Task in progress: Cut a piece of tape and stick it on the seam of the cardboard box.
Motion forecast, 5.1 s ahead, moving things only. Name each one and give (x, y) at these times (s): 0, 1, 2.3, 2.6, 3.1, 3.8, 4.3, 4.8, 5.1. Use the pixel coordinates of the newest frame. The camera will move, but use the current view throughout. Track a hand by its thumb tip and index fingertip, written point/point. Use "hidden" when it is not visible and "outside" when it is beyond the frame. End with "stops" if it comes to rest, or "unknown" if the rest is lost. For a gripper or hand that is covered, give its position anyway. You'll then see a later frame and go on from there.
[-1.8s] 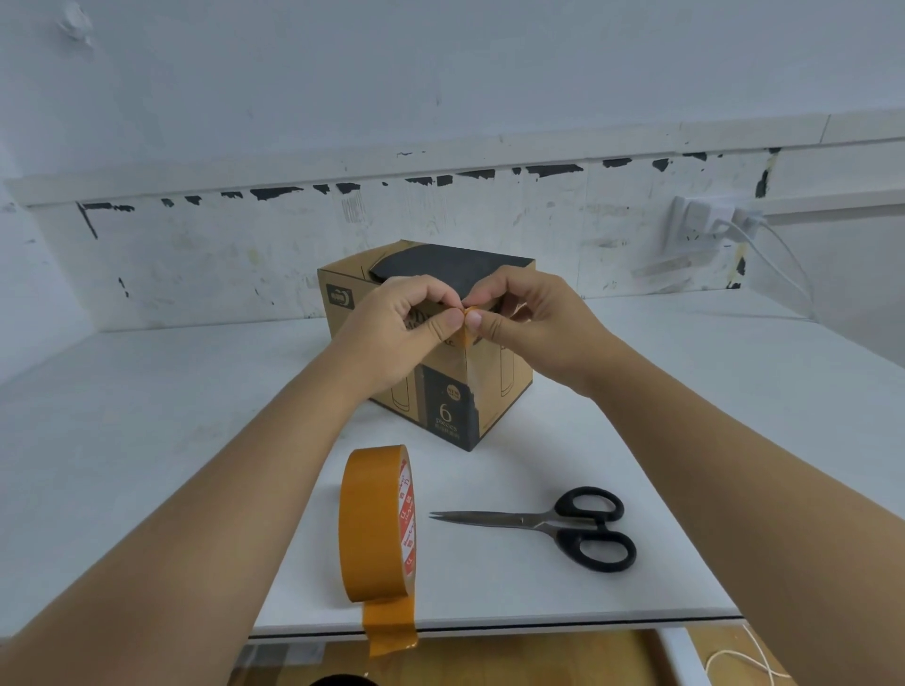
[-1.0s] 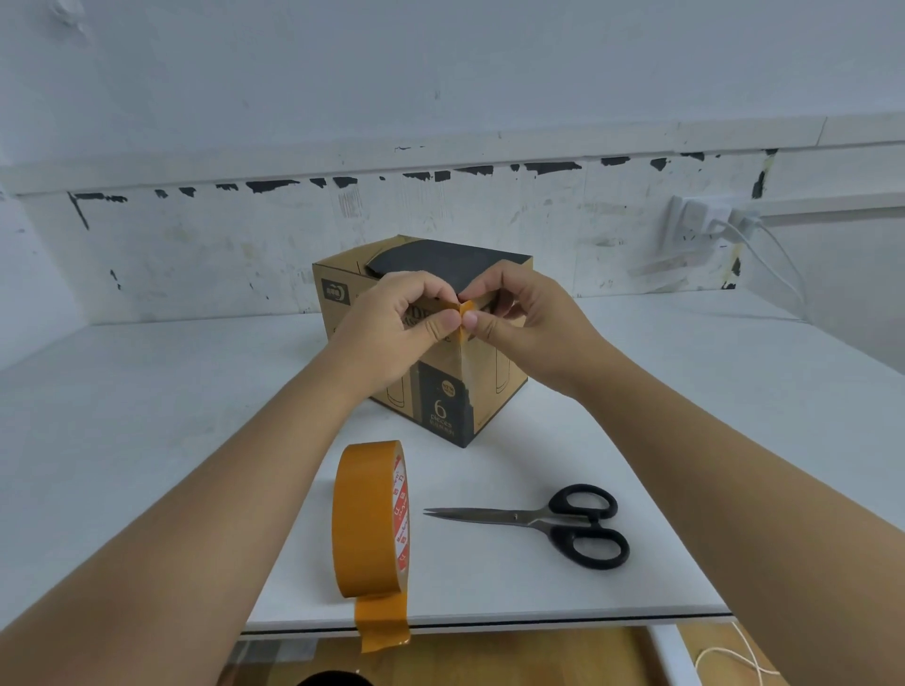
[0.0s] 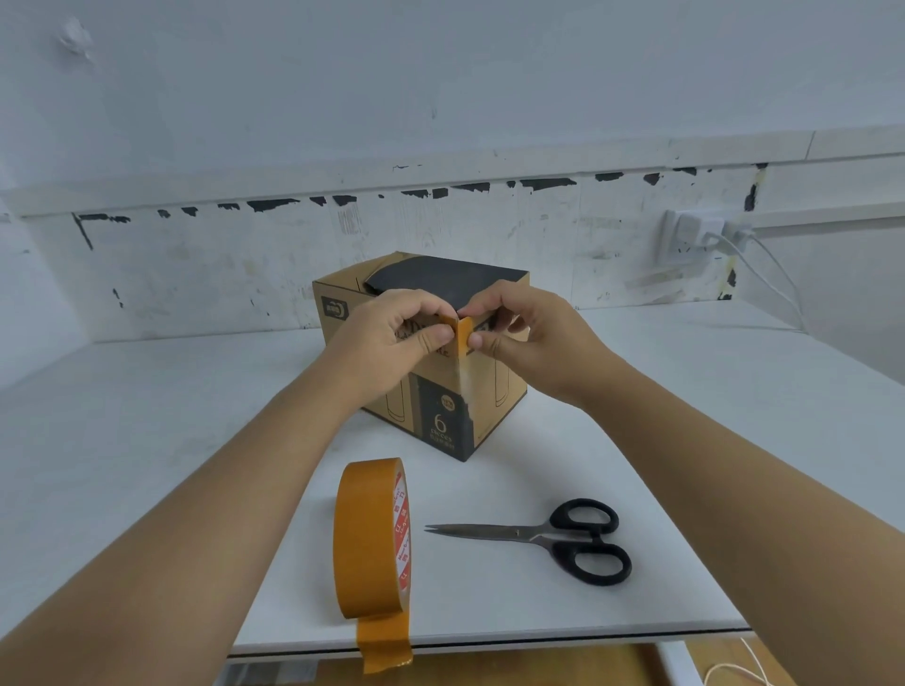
brown cardboard box: (427, 354) (428, 350) (460, 358) (453, 357) stops
left hand: (452, 329)/(464, 314) (448, 321)/(463, 318) (422, 360)/(421, 338) (429, 348)/(432, 328) (400, 344)/(415, 324) (392, 344)/(407, 330) (393, 346)/(408, 330) (387, 345)/(386, 311) (381, 351)/(389, 324)
right hand: (467, 338)/(461, 322) (454, 330)/(460, 317) (451, 344)/(429, 298) (434, 338)/(431, 326) (438, 343)/(435, 332) (438, 349)/(436, 339) (437, 343)/(440, 342) (440, 332)/(443, 335) (499, 319)/(500, 323)

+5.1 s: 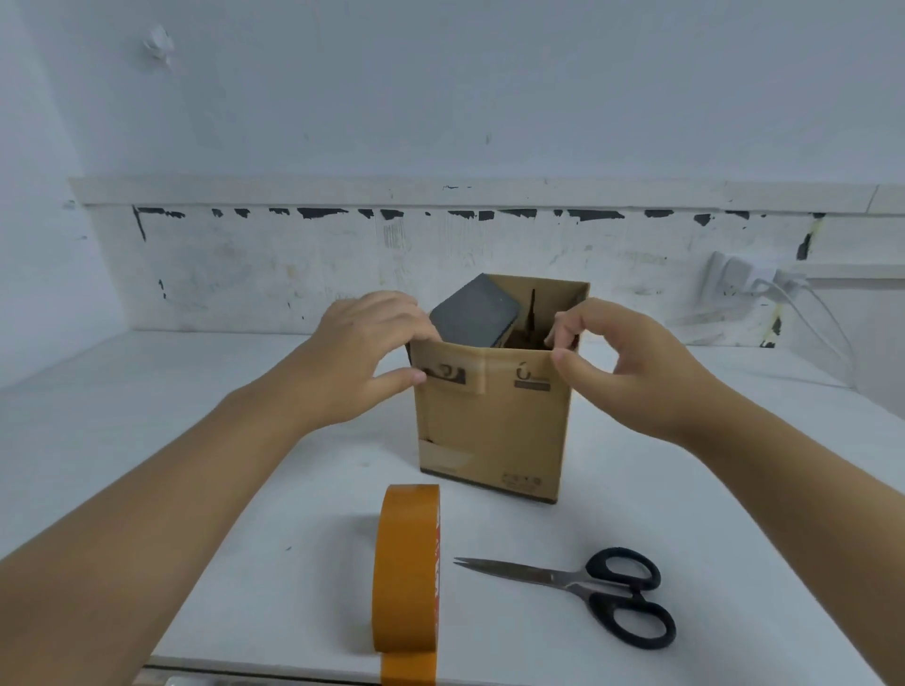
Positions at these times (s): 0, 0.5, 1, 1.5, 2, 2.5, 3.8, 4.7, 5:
left hand: (426, 372)/(435, 345) (503, 385)/(511, 353) (512, 370)/(521, 378) (511, 366)/(513, 378) (517, 348)/(509, 378) (518, 351)/(521, 370) (502, 364)/(512, 371) (505, 365)/(522, 369) (507, 361)/(518, 366)
right hand: (554, 353)/(555, 357) (511, 378)/(514, 366) (531, 386)/(533, 385) (525, 372)/(523, 373) (521, 375)/(526, 367) (526, 371)/(531, 364) (509, 370)/(521, 366) stops

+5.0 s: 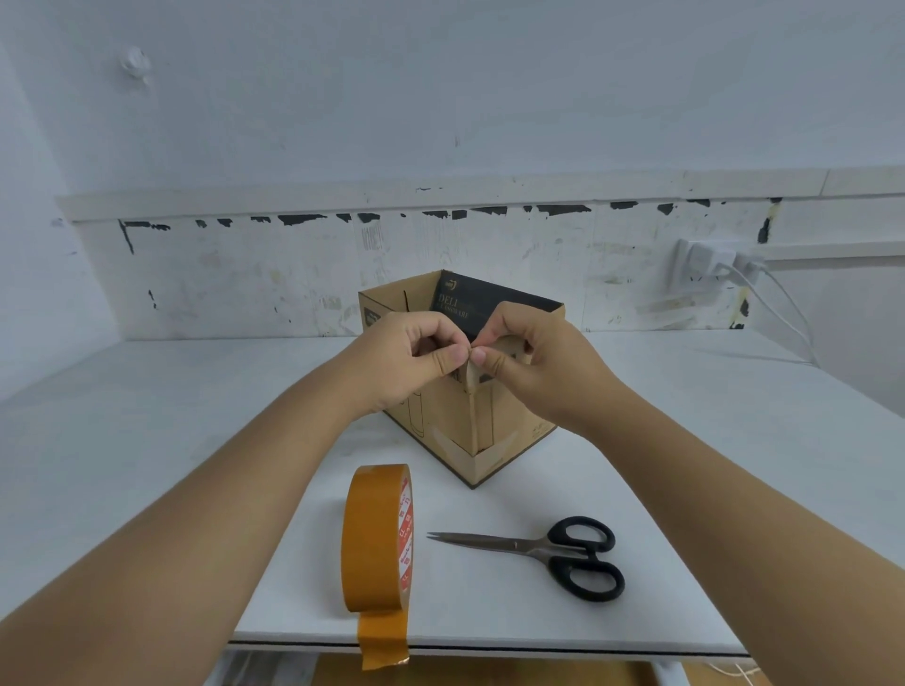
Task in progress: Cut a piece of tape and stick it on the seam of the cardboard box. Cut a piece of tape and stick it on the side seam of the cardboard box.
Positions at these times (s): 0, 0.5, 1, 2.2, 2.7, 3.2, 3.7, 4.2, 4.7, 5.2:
orange tape roll: (378, 537) (378, 537) (378, 537) (371, 546) (353, 581) (344, 590) (366, 557) (378, 547) stops
black-handled scissors: (537, 547) (537, 547) (537, 547) (537, 547) (537, 547) (537, 547) (537, 547) (537, 547) (542, 544) (635, 678)
left hand: (466, 350)/(475, 353) (471, 338)/(485, 338) outside (379, 683)/outside outside outside outside (398, 634)/(412, 656) outside (390, 685)/(393, 668)
right hand: (469, 351)/(476, 353) (478, 340)/(478, 337) (424, 544)/(419, 498) (363, 595)/(401, 618) (346, 635)/(362, 643) (329, 640)/(328, 633) (353, 619)/(363, 636) (357, 632)/(366, 649) (575, 556)/(567, 528) outside

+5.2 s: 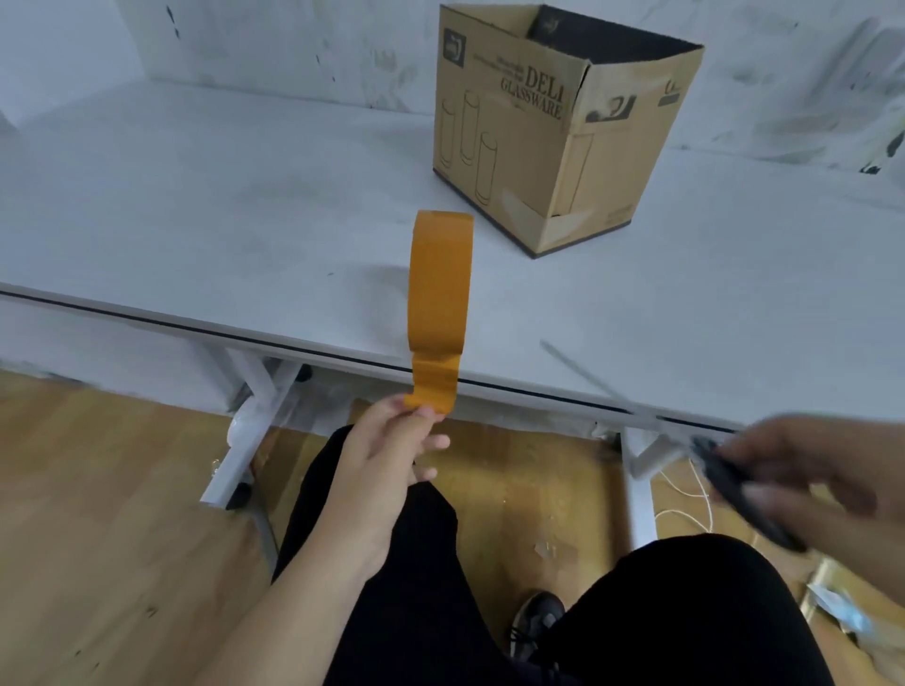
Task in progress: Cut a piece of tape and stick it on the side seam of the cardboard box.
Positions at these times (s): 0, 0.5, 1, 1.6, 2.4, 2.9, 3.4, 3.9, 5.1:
black-handled scissors: (676, 431) (594, 483) (598, 487) (586, 487) (579, 479) (568, 467) (550, 448) (543, 431) (599, 323)
short strip of orange tape: hidden hidden hidden hidden hidden hidden hidden (430, 421) (459, 245)
left hand: (438, 406)/(438, 400) (386, 377)/(451, 403) (430, 396)/(444, 394) (428, 396)/(422, 395) (427, 413)/(423, 434) (436, 438)/(422, 428) (420, 443)/(410, 408) (424, 434)/(434, 430) (463, 265)/(491, 238)
right hand: (726, 492)/(701, 450) (633, 525)/(626, 500) (628, 525)/(631, 512) (614, 520)/(615, 513) (603, 509)/(605, 499) (594, 498)/(598, 491) (588, 480)/(573, 450) (563, 439)/(566, 458) (620, 336)/(619, 317)

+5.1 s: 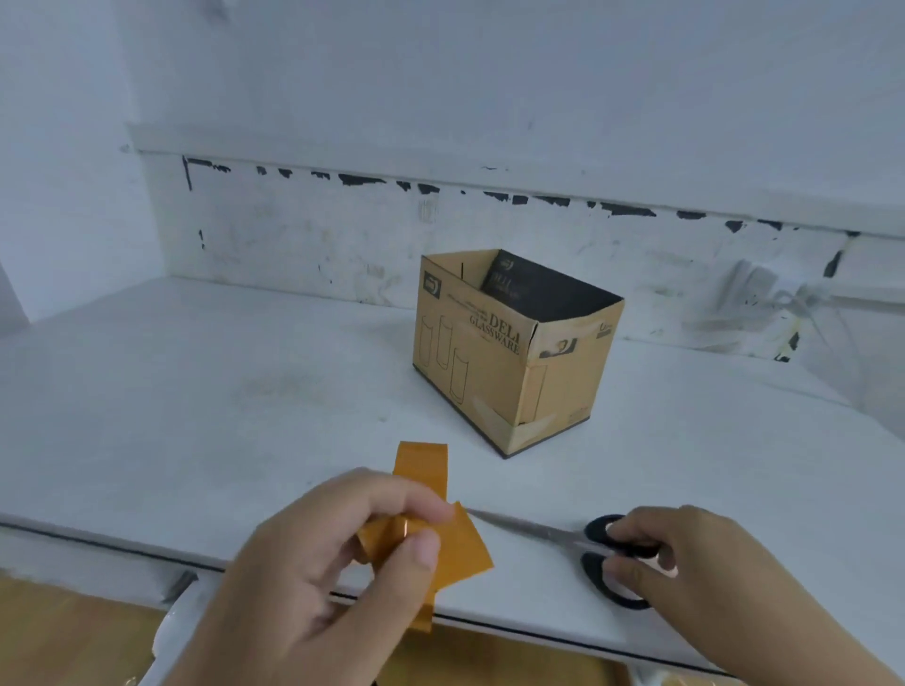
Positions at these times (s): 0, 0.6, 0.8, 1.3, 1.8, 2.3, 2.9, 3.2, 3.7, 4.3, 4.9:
black-handled scissors: (573, 540) (563, 514) stops
short strip of orange tape: (436, 546) (535, 461) (538, 446) (534, 346) stops
left hand: (439, 576)/(464, 531) (570, 466)/(573, 408) (571, 465)/(572, 402) (529, 343)/(526, 343) (519, 339)/(540, 299) (520, 331)/(542, 308) (521, 330)/(544, 307) (525, 328)/(545, 314) (521, 324)/(543, 313) stops
right hand: (594, 558)/(591, 534) (583, 458)/(549, 449) (555, 427)/(545, 455) (551, 334)/(545, 346) (549, 335)/(548, 332) (549, 330)/(551, 332) (544, 334)/(537, 341) (550, 331)/(544, 336) (547, 333)/(547, 337) (552, 339)/(549, 348) (549, 331)/(550, 334)

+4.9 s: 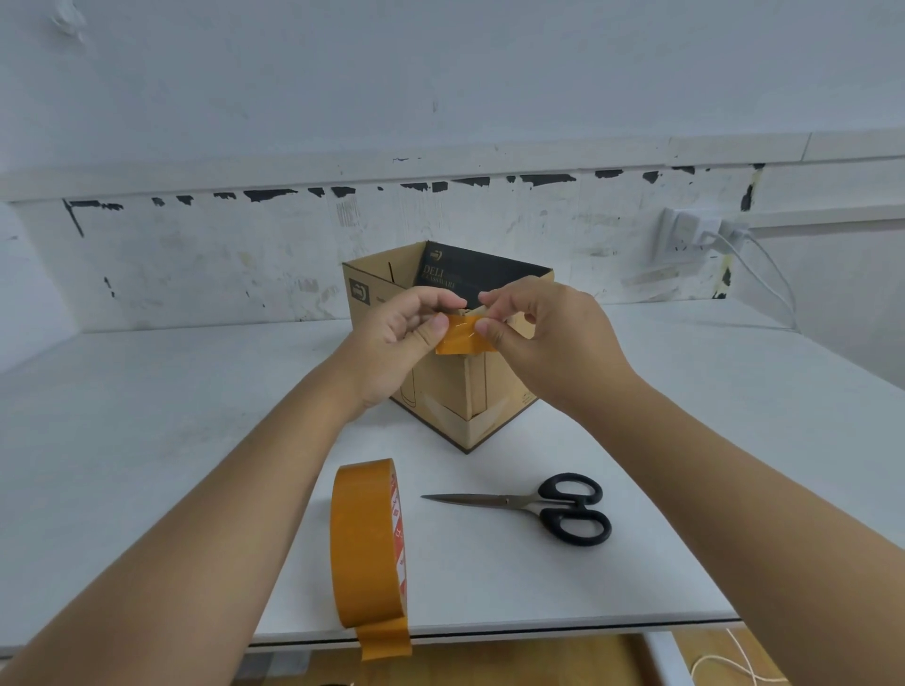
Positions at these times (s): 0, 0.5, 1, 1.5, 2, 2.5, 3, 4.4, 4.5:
right hand: (479, 320)/(481, 322) (480, 321)/(488, 328) (482, 318)/(481, 300) (477, 312)/(474, 301) (477, 314)/(475, 304) (470, 314)/(477, 309) (474, 312)/(471, 313) stops

